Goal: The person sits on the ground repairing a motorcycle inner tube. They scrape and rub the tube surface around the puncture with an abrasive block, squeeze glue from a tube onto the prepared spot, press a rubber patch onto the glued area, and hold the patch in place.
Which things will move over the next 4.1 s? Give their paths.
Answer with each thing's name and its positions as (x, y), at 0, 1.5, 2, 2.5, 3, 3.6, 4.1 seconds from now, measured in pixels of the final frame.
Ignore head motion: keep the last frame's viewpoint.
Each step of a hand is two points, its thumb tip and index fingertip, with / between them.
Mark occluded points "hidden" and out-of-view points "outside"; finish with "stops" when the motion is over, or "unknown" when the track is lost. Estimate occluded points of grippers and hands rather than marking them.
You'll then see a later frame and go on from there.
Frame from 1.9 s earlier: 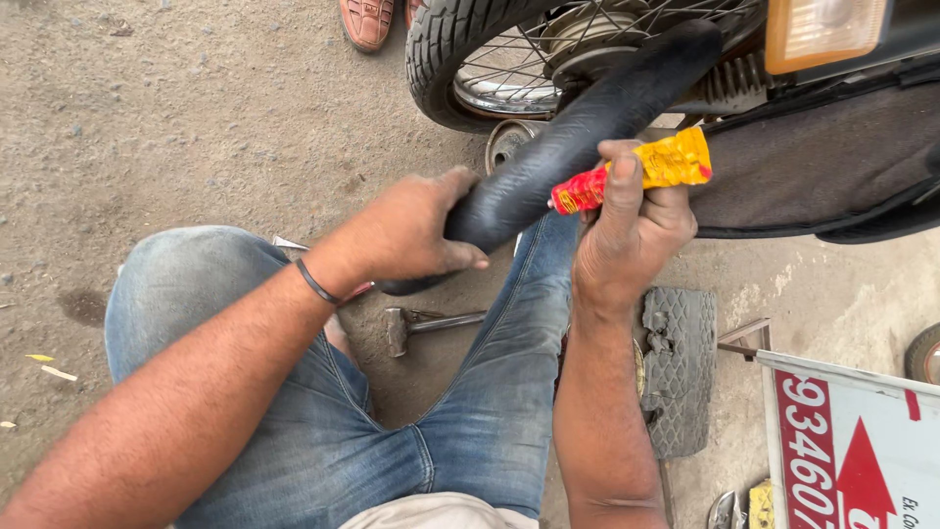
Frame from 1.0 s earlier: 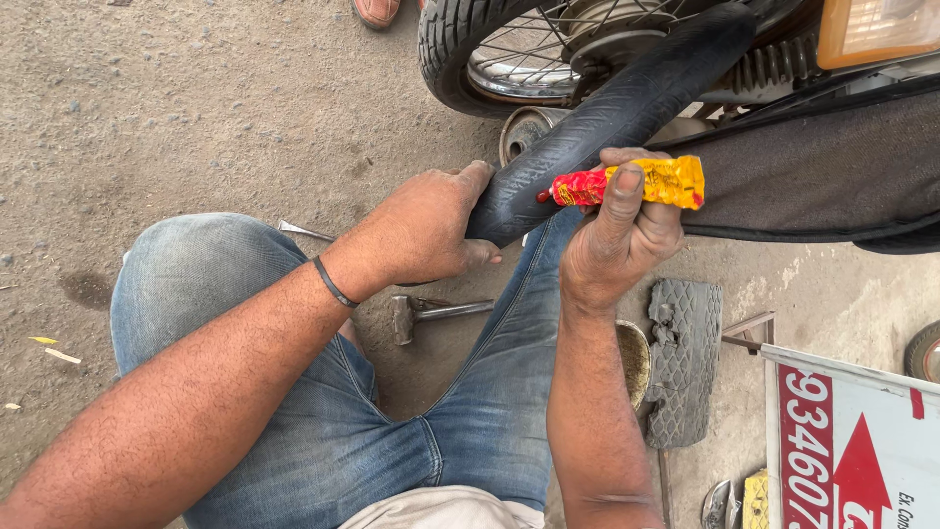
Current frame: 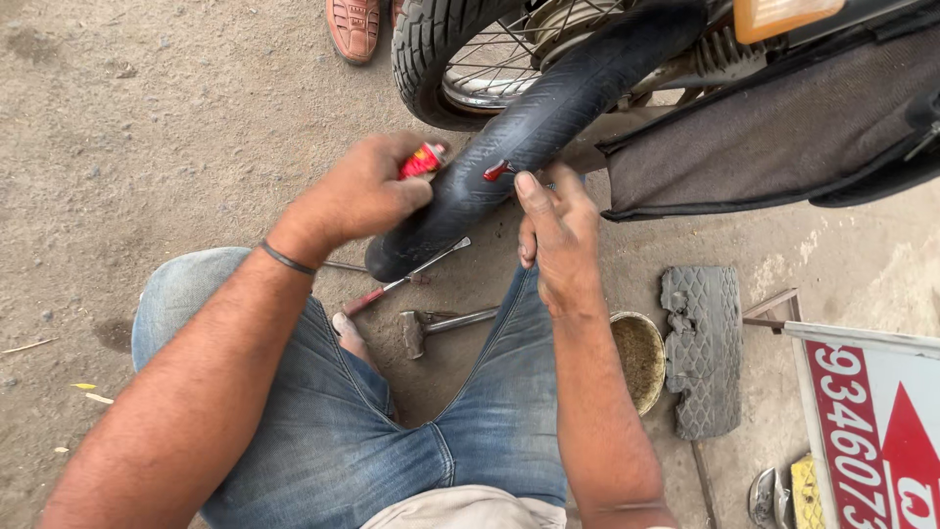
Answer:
black rubber inner tube: (521, 144) (564, 160) (570, 157) stops
red and yellow glue tube: (421, 162) (445, 199) (447, 199) (451, 200) (454, 206) (458, 200) (461, 197)
left hand: (426, 186)/(438, 157) (479, 246)/(470, 205) (480, 246)/(474, 195) (487, 254)/(478, 202) stops
right hand: (527, 185)/(532, 176) (518, 198)/(552, 171) (525, 198)/(556, 164) (528, 204)/(549, 175) (519, 210)/(543, 186) (538, 196)/(545, 175) (523, 197)/(549, 166)

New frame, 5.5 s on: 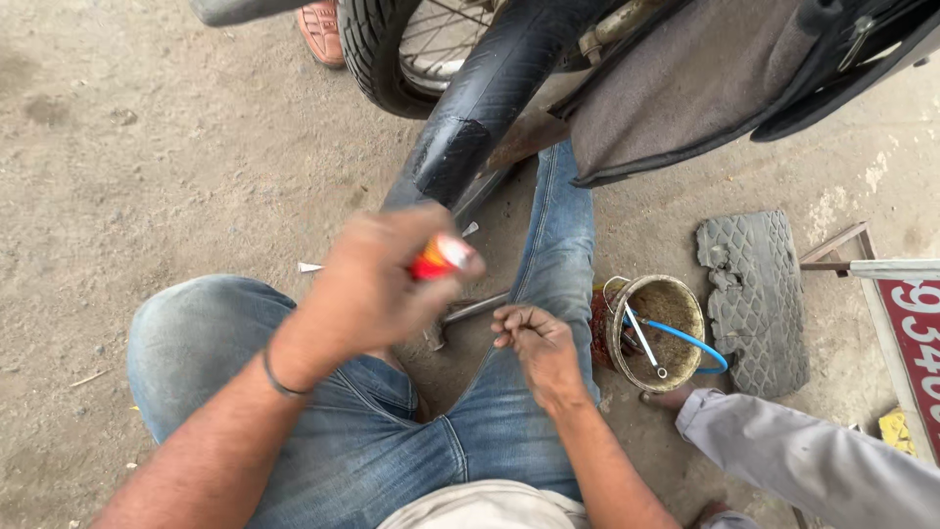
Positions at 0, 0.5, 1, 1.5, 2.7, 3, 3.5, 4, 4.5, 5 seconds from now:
black rubber inner tube: (470, 118) (470, 118) (470, 118) (470, 118) (430, 189) (445, 169) (495, 138) (507, 137) (494, 153) (506, 139)
red and yellow glue tube: (436, 260) (491, 327) (508, 333) (628, 358) (628, 358) hidden hidden hidden hidden hidden
left hand: (464, 273)/(437, 255) (500, 352)/(482, 349) (507, 366)/(516, 266) (452, 336)/(454, 292) (435, 317)/(428, 307) (454, 309)/(451, 297) (480, 329)/(476, 318) (490, 331)/(485, 322) (471, 338)/(467, 329) (470, 333)/(466, 325)
right hand: (512, 325)/(507, 314) (518, 333)/(518, 310) (564, 332)/(564, 324) (579, 369)/(580, 370) (657, 313)/(675, 312) (527, 223)/(525, 211) (452, 158)/(464, 134) (463, 164)/(470, 144) (472, 145)/(471, 128) (476, 140)/(472, 124)

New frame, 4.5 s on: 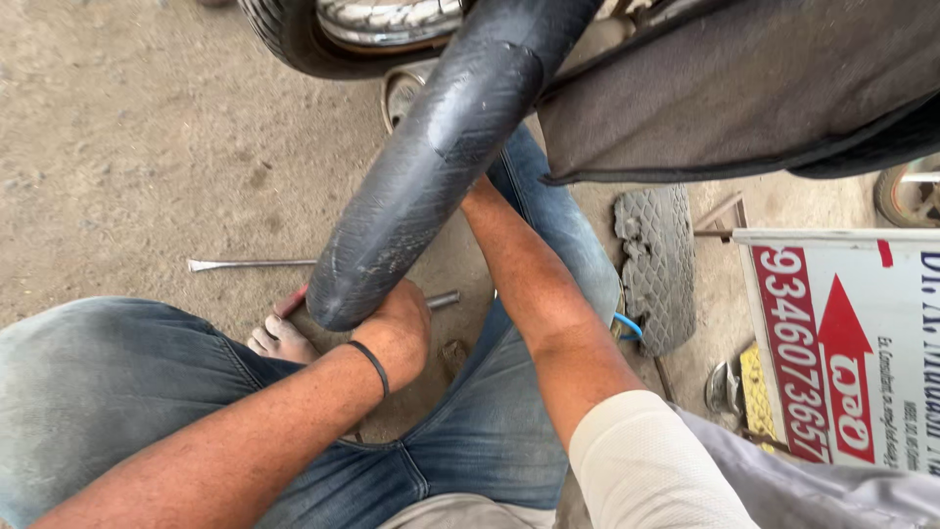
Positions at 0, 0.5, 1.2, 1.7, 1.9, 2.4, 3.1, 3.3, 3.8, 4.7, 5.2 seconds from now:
black rubber inner tube: (448, 147) (464, 131) (474, 114) (471, 120) (473, 120) (468, 121) (466, 121) (466, 120) (463, 120) (319, 143) (290, 235)
left hand: (408, 330)/(403, 319) (407, 325)/(401, 315) (410, 321)/(404, 313) (410, 321)/(404, 314) (411, 321)/(404, 314) (412, 320)/(405, 314) (414, 322)/(408, 317) (414, 321)/(408, 317) (415, 321)/(408, 317) (356, 283)/(351, 282) (346, 338)/(339, 301)
right hand: (404, 119)/(399, 96) (407, 113)/(401, 91) (409, 105)/(398, 83) (412, 104)/(399, 81) (418, 101)/(403, 79) (411, 104)/(396, 81) (440, 102)/(408, 90) (438, 100)/(408, 89) (422, 119)/(404, 86) (524, 249)/(530, 229) (560, 295)/(565, 290)

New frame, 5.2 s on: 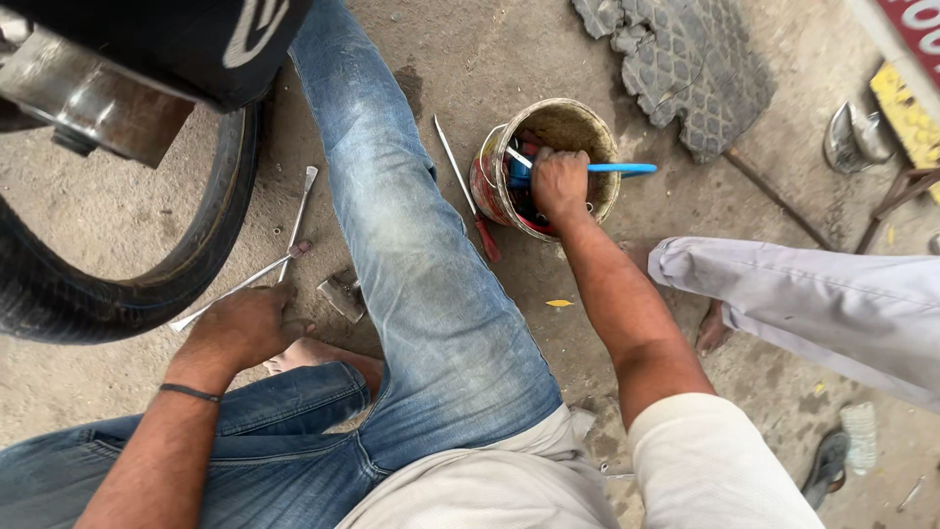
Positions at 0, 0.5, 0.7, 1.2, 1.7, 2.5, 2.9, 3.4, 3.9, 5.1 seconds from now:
blue air hose: (609, 168) (547, 322) (572, 347) (572, 347) (572, 347) (572, 347) (572, 347) (572, 347) hidden hidden
silver ring spanner: (520, 157) (545, 325) (536, 326) (571, 262) stops
dirty yellow tool bucket: (551, 168) (551, 168) (551, 168) (551, 168) (551, 168) (548, 190) stops
curved red hose tool: hidden (523, 226) (523, 226) (518, 183) (560, 341) (525, 332) (525, 332) (525, 332) hidden hidden
blue-handled screwdriver: hidden (529, 192) (529, 192) (529, 192) (529, 192) (529, 244) (528, 222) (526, 195) (526, 195) hidden
left hand: (307, 333)/(291, 300) (321, 336)/(309, 304) (320, 335)/(307, 301) (316, 327)/(299, 297) (326, 331)/(311, 293) (326, 338)/(311, 302) (321, 328)/(303, 291) (331, 337)/(315, 299) (332, 336)/(315, 300) (304, 253)/(318, 257)
right hand: (536, 159)/(541, 149) (557, 345)/(560, 335) (544, 295)/(546, 291) (520, 184)/(523, 169) (552, 301)/(554, 298) (512, 245)/(523, 224) (530, 174)/(535, 171) (551, 170)/(547, 165) (535, 160)/(534, 161) (334, 237)/(335, 222)

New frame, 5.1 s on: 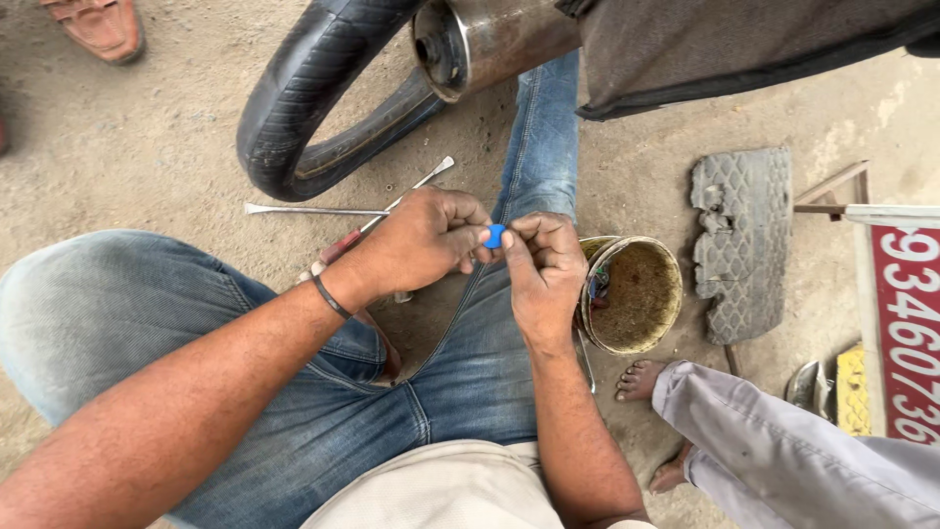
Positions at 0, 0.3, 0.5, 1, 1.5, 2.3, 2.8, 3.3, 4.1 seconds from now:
small round rubber patch: (493, 235) (506, 220) (508, 222) (509, 230) (514, 238) (502, 224) (507, 231) (482, 204) (506, 219)
left hand: (487, 236)/(490, 244) (491, 224)/(501, 229) (492, 230)/(503, 230) (500, 238)/(509, 218) (505, 244)/(505, 229) (495, 234)/(496, 223) (495, 244)/(498, 232) (473, 201)/(474, 196) (496, 224)/(499, 215)
right hand: (505, 237)/(518, 227) (500, 237)/(517, 219) (500, 236)/(516, 219) (507, 241)/(521, 222) (505, 240)/(516, 235) (508, 240)/(512, 225) (510, 238)/(516, 235) (492, 238)/(484, 226) (508, 228)/(507, 226)

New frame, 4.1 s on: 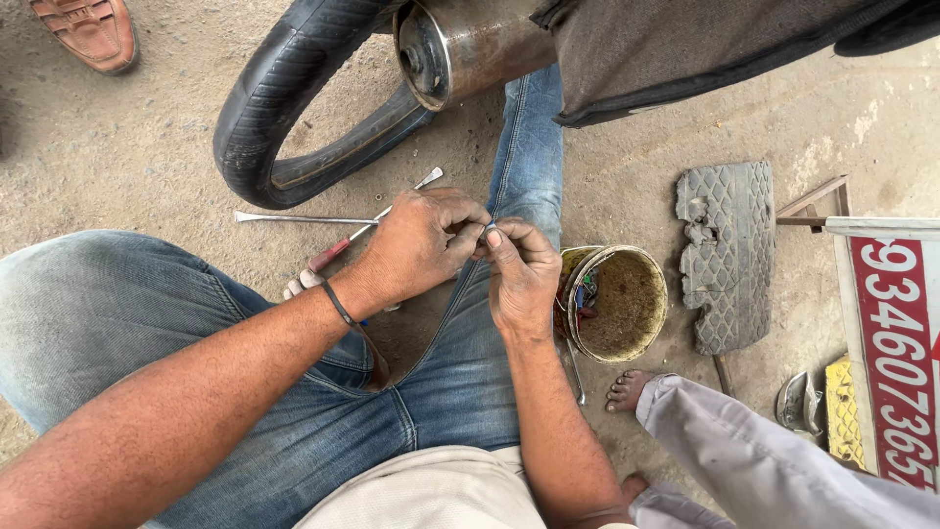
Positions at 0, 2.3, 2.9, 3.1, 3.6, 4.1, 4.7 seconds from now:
black rubber inner tube: (272, 96) (401, 179) (483, 134) (486, 132) (474, 135) (466, 135) (424, 149)
small round rubber patch: (489, 226) (505, 245) (494, 210) (472, 216) (439, 185) (437, 189) (410, 189)
left hand: (479, 230)/(482, 222) (405, 204)/(400, 168) (439, 241)/(443, 196) (440, 251)/(455, 183) (441, 188)/(424, 190) (447, 186)/(439, 165) (430, 180)/(432, 165)
right hand: (492, 236)/(491, 234) (509, 269)/(517, 242) (505, 221)/(509, 210) (482, 221)/(487, 211) (498, 224)/(505, 219) (476, 242)/(476, 245) (593, 320)/(592, 323)

